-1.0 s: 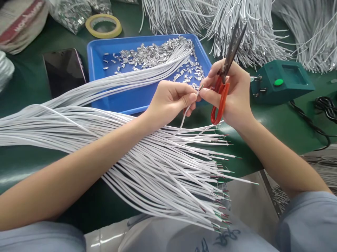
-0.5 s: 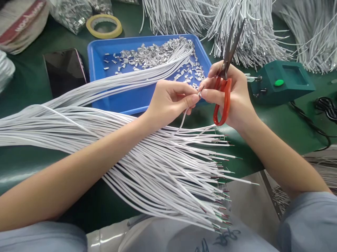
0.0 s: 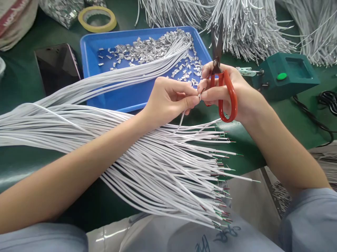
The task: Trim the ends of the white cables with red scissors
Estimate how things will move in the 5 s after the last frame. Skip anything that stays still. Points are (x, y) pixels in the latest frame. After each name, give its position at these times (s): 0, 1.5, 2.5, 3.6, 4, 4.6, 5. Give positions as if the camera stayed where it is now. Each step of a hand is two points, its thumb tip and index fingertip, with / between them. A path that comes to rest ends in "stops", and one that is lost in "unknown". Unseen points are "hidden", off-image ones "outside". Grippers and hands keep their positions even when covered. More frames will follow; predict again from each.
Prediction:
red-handled scissors: (219, 76) (220, 72) (208, 87) (198, 101) (199, 99) (199, 99) (201, 98)
white cable: (183, 117) (184, 113) (174, 107) (175, 102) stops
left hand: (203, 102)/(199, 107) (206, 92)/(196, 103) (188, 71)/(184, 79) (184, 72)/(182, 77) (187, 72)/(181, 79) (186, 68)/(181, 78) (183, 69)/(178, 76)
right hand: (194, 93)/(201, 80) (192, 87)/(202, 78) (185, 91)/(193, 80) (185, 102)/(189, 104) (187, 99)/(190, 102) (185, 100)/(193, 108) (183, 99)/(187, 106)

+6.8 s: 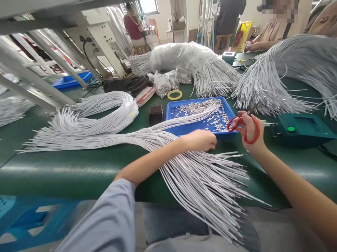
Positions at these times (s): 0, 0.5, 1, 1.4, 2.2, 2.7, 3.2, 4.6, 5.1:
red-handled scissors: (246, 122) (250, 119) (248, 122) (257, 118) (262, 99) (261, 98) (256, 98) (254, 111) (258, 105)
white cable: hidden hidden hidden (209, 108) (200, 129) (208, 128) (209, 127) (216, 118) (212, 118)
left hand: (213, 145)/(212, 149) (190, 122)/(190, 123) (190, 117)/(189, 120) (206, 111)/(206, 116) (224, 111)/(224, 116) (230, 114)/(223, 119) (230, 116)/(225, 122) (232, 124)/(216, 120) (232, 120)/(220, 118)
right hand: (243, 113)/(238, 113) (245, 113)/(243, 112) (244, 115)/(242, 112) (246, 115)/(252, 109) (230, 104)/(240, 90) (229, 103)/(237, 93) (224, 108)/(232, 94) (222, 117)/(230, 98) (227, 110)/(234, 92)

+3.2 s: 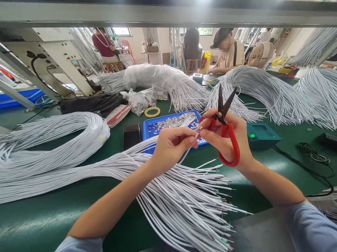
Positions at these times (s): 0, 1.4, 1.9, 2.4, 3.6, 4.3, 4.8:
red-handled scissors: (222, 122) (222, 133) (224, 128) (223, 124) (210, 132) (203, 136) (221, 124)
white cable: (187, 151) (192, 140) (190, 140) (187, 152) (175, 152) (178, 139) (175, 144)
left hand: (204, 139)/(202, 143) (207, 145)/(193, 141) (207, 141)/(197, 140) (204, 138)/(201, 143) (191, 129)/(190, 130) (191, 132)/(195, 134) (176, 119)/(181, 118)
right hand: (198, 132)/(203, 120) (198, 139)/(201, 124) (201, 133)/(204, 119) (200, 132)/(202, 119) (198, 133)/(193, 120) (197, 139)/(187, 126) (203, 126)/(200, 116)

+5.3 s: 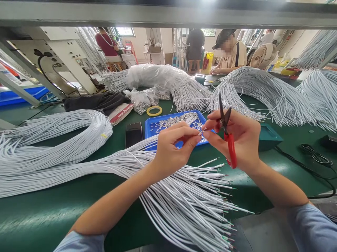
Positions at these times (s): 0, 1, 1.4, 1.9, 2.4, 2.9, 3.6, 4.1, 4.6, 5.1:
red-handled scissors: (226, 132) (225, 130) (225, 131) (226, 132) (224, 120) (224, 122) (219, 116) (206, 121) (225, 122) (222, 134)
white cable: (196, 137) (196, 136) (199, 138) (199, 138) (197, 134) (197, 134) (194, 131) (198, 149) (197, 133) (197, 133)
left hand: (202, 137)/(202, 140) (206, 137)/(203, 141) (206, 138)/(202, 142) (206, 138)/(199, 143) (201, 134)/(201, 141) (201, 135)/(201, 143) (200, 132)/(198, 135) (207, 138)/(207, 147) (203, 137)/(202, 138) (204, 136)/(200, 138)
right hand: (204, 133)/(206, 122) (201, 136)/(205, 119) (201, 136)/(205, 121) (202, 138)/(207, 124) (203, 125)/(205, 112) (201, 131)/(203, 118) (204, 118)/(205, 107) (200, 118)/(199, 114) (204, 129)/(207, 118) (200, 136)/(205, 127)

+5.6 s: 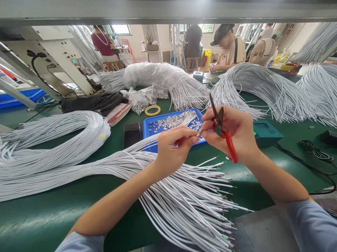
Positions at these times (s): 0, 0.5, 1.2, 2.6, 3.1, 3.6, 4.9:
red-handled scissors: (222, 130) (224, 122) (223, 129) (204, 127) (201, 128) (201, 129) (245, 100)
white cable: (196, 136) (190, 146) (197, 135) (176, 148) (176, 138) (176, 136) hidden
left hand: (204, 137)/(200, 141) (202, 136)/(200, 142) (202, 139)/(200, 140) (188, 126)/(188, 127) (188, 127)/(188, 127) (186, 126)/(188, 126) (176, 140)/(177, 138)
right hand: (202, 134)/(203, 124) (204, 130)/(205, 118) (202, 133)/(204, 122) (195, 124)/(195, 118) (193, 127)/(192, 121) (191, 129)/(192, 124) (229, 98)/(220, 94)

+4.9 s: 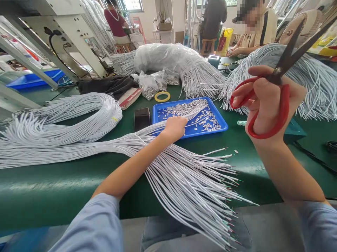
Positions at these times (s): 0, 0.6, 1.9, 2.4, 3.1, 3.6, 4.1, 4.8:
red-handled scissors: (274, 83) (283, 77) (237, 103) (237, 104) (237, 108) (239, 104) (217, 114) (215, 120)
white cable: hidden hidden (205, 111) (206, 116) (207, 116) (206, 115) (197, 108) (196, 113)
left hand: (184, 127)/(185, 126) (182, 125)/(184, 125) (215, 122)/(209, 116) (214, 117)/(209, 127) (216, 123)/(209, 122) (212, 120)/(209, 120) (204, 111)/(205, 111) (203, 114)/(208, 114)
right hand: (253, 81)/(242, 75) (261, 79)/(253, 71) (208, 111)/(215, 96) (207, 113)/(215, 98) (209, 117)/(213, 102) (215, 111)/(214, 97) (208, 117)/(200, 104) (204, 121)/(196, 108)

